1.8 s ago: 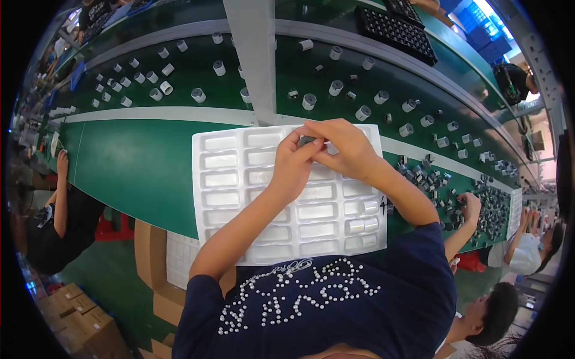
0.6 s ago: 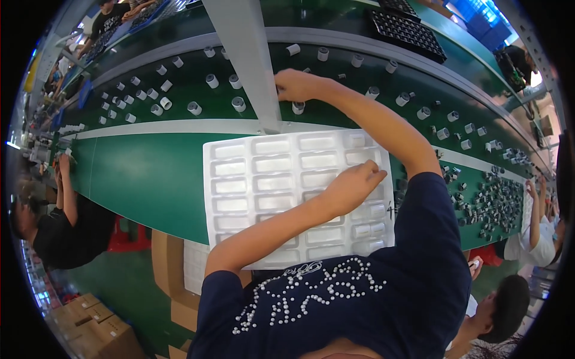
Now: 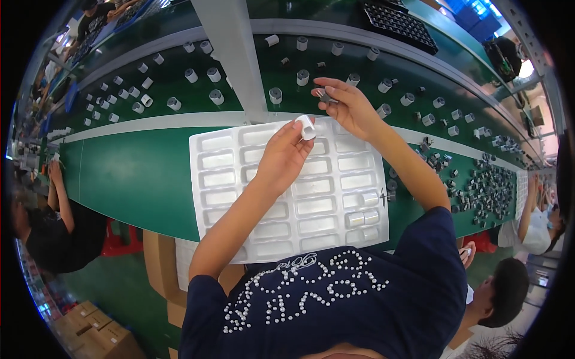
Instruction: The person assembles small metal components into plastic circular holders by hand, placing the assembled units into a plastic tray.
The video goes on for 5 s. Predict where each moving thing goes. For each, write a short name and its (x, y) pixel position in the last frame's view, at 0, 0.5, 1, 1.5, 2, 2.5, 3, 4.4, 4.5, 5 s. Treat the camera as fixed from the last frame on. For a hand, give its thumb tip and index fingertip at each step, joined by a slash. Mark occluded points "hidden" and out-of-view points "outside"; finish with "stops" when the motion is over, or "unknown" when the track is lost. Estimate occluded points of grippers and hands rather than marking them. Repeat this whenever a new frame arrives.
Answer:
white plastic circular holder: (305, 127) (300, 117) (314, 121) (324, 123) (328, 116) (338, 120) (379, 70) hidden hidden hidden
small metal component: (324, 96) (317, 114) (329, 119) (338, 126) (334, 120) (345, 122) hidden hidden hidden hidden
white plastic circular holder: (369, 199) (369, 199) (369, 199) (369, 199) (369, 199) (369, 199) (369, 199) (338, 138) (335, 138) (341, 138)
small metal component: hidden hidden hidden hidden hidden hidden hidden (376, 81) (371, 103) (361, 138)
left hand: (295, 124)/(304, 121) (293, 121)/(294, 109) (311, 125)/(311, 112) (324, 125)/(324, 110) (344, 124)/(328, 105) (342, 120)/(338, 109) (384, 146)/(372, 126) (333, 141)/(335, 126) (330, 140)/(332, 126) (340, 144)/(338, 127)
right hand: (329, 88)/(315, 85) (323, 124)/(316, 97) (333, 132)/(326, 110) (340, 137)/(333, 111) (343, 132)/(337, 110) (350, 132)/(341, 104) (377, 77)/(379, 65) (385, 73)/(366, 68) (375, 106)/(362, 93) (363, 151)/(364, 132)

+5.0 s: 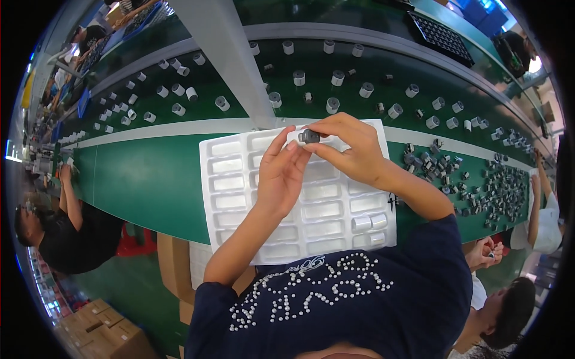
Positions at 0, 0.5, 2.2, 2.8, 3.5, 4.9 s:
white plastic circular holder: (361, 223) (361, 223) (309, 165) (295, 150) hidden hidden
small metal component: hidden hidden (341, 97) (294, 149) hidden hidden
white plastic circular holder: (378, 220) (378, 220) hidden hidden hidden (290, 146)
left hand: (291, 145)/(293, 127) (316, 136)/(317, 121) (299, 169)/(304, 148) (284, 154)/(290, 137) (383, 253)/(398, 235) (261, 150)/(270, 133)
right hand: (314, 151)/(312, 129) (320, 154)/(315, 133) (349, 100)/(340, 80) (307, 159)/(288, 121) (396, 62)/(397, 48) (315, 104)/(305, 100)

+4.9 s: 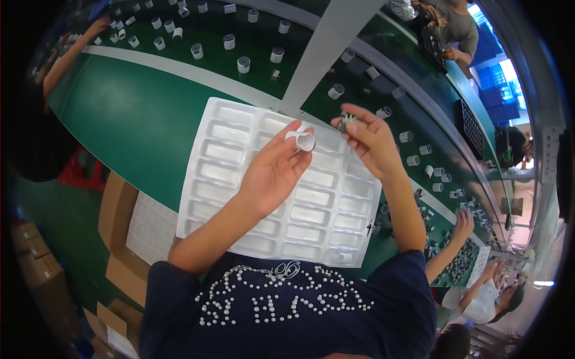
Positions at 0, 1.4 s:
white plastic circular holder: (302, 140) (352, 130)
small metal component: (347, 122) (357, 133)
left hand: (288, 140)/(297, 124) (348, 174)/(338, 147)
right hand: (354, 120)/(342, 109) (352, 140)/(355, 119)

